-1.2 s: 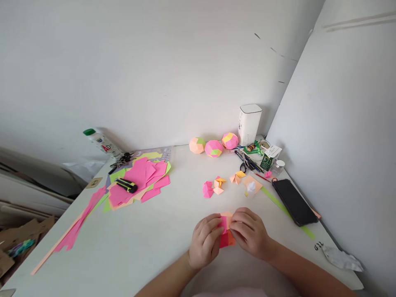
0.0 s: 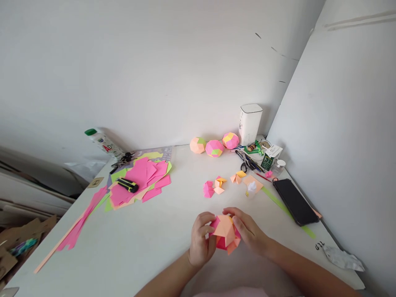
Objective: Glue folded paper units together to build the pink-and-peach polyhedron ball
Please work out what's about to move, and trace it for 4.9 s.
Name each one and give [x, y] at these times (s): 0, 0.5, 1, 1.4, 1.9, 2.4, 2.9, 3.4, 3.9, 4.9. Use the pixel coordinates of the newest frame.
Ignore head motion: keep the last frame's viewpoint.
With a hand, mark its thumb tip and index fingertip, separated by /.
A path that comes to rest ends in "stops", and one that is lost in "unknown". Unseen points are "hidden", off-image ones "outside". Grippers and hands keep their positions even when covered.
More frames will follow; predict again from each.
partly built pink-and-peach paper ball: [225, 232] [226, 231] [226, 232] [230, 216] [229, 216] [222, 219] [219, 217] [218, 215] [205, 212] [210, 213]
left hand: [209, 230]/[215, 232] [211, 228]/[220, 225] [210, 225]/[219, 222] [217, 220]/[216, 208] [227, 224]/[229, 226] [222, 216]/[224, 224] [218, 214]/[219, 221] [218, 215]/[221, 220] [209, 208]/[211, 216] [216, 213]/[221, 217]
right hand: [234, 216]/[224, 213] [231, 219]/[223, 212] [230, 217]/[222, 214] [236, 206]/[229, 203] [237, 205]/[230, 203] [232, 215]/[225, 207] [266, 194]/[257, 195] [259, 190]/[256, 186] [241, 205]/[244, 215] [232, 207]/[227, 208]

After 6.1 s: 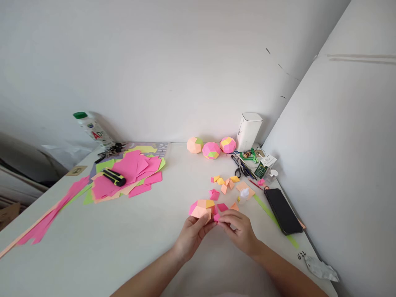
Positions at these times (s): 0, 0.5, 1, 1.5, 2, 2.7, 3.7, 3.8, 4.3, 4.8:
small translucent glue bottle: [244, 193] [244, 193] [241, 200] [243, 214] [241, 222] [242, 222] [241, 224] [242, 224] [241, 224] [242, 219]
right hand: [221, 221]/[217, 222] [249, 199]/[251, 187] [239, 206]/[244, 194] [239, 218]/[241, 209] [236, 226]/[236, 219] [237, 226]/[237, 222] [236, 227]/[236, 224] [236, 226]/[236, 223] [236, 226]/[236, 223] [238, 221]/[239, 215]

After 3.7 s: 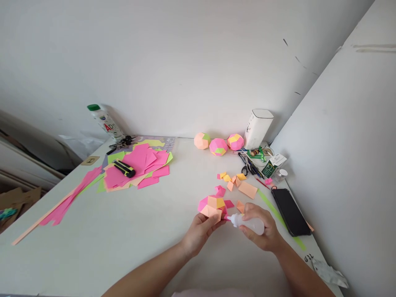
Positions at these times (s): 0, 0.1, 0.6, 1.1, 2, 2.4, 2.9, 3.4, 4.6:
small translucent glue bottle: [249, 223] [249, 223] [249, 222] [250, 218] [248, 213] [250, 213] [257, 204] [259, 188] [247, 215]
right hand: [243, 225]/[244, 222] [243, 225]/[244, 222] [243, 225]/[244, 222] [245, 219]/[247, 214] [245, 213]/[247, 208] [246, 214]/[249, 208] [260, 199]/[258, 196] [249, 193]/[251, 185] [248, 221]/[249, 207]

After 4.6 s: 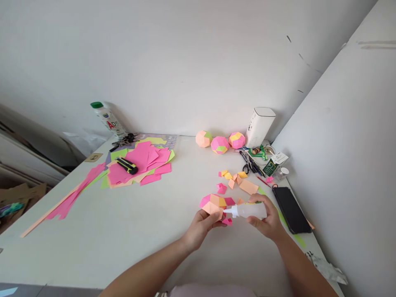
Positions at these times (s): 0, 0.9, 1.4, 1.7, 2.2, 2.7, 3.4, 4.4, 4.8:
partly built pink-and-peach paper ball: [213, 206] [215, 207] [216, 208] [216, 208] [216, 208] [216, 209] [217, 210] [220, 216] [217, 211]
small translucent glue bottle: [249, 211] [246, 216] [246, 217] [246, 218] [246, 217] [253, 209] [246, 217] [254, 191] [257, 190]
folded pink paper unit: [227, 221] [228, 224] [228, 224] [228, 224] [228, 224] [228, 225] [230, 226] [229, 238] [228, 229]
left hand: [220, 211]/[226, 212] [223, 214]/[225, 217] [223, 215]/[226, 218] [223, 215]/[227, 216] [222, 215]/[227, 217] [220, 212]/[227, 212] [221, 215]/[224, 220] [215, 224]/[216, 232] [217, 217]/[223, 221]
right hand: [249, 217]/[251, 204] [245, 225]/[246, 213] [245, 224]/[245, 214] [245, 225]/[246, 215] [246, 224]/[247, 214] [254, 210]/[255, 202] [244, 222]/[245, 212] [248, 194]/[252, 187] [257, 195]/[265, 181]

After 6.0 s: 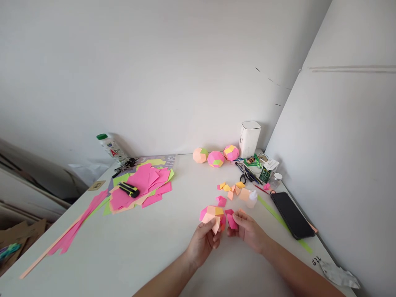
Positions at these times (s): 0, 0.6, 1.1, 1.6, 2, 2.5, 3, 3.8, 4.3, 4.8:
folded pink paper unit: [232, 220] [234, 219] [235, 216] [236, 219] [228, 224] [225, 228] stops
left hand: [216, 217]/[219, 229] [217, 219]/[218, 226] [216, 221]/[220, 223] [205, 212]/[214, 210] [210, 215]/[211, 218] [215, 219]/[221, 217] [216, 219]/[222, 218] [219, 221]/[223, 222] [219, 222]/[221, 228] [218, 220]/[221, 229]
right hand: [234, 214]/[235, 223] [236, 212]/[236, 221] [239, 210]/[239, 219] [239, 214]/[239, 217] [232, 223]/[233, 226] [229, 225]/[232, 231] stops

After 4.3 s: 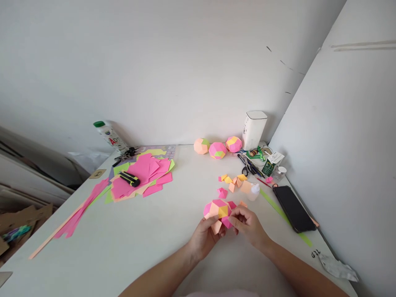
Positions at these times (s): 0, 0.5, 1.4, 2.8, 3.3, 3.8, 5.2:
partly built pink-and-peach paper ball: [218, 214] [219, 214] [219, 214] [220, 213] [228, 213] [231, 218] [230, 222]
folded pink paper unit: [226, 222] [226, 221] [227, 222] [231, 221] [240, 220] [235, 225] [222, 226]
left hand: [220, 214]/[222, 220] [219, 213]/[222, 222] [221, 216]/[223, 228] [223, 221]/[225, 220] [232, 247]/[239, 231] [212, 211]/[212, 220] [224, 228]/[230, 214]
right hand: [229, 216]/[233, 222] [228, 218]/[232, 221] [228, 218]/[233, 222] [232, 206]/[229, 209] [241, 204]/[244, 204] [237, 210]/[243, 211] [234, 213]/[227, 211]

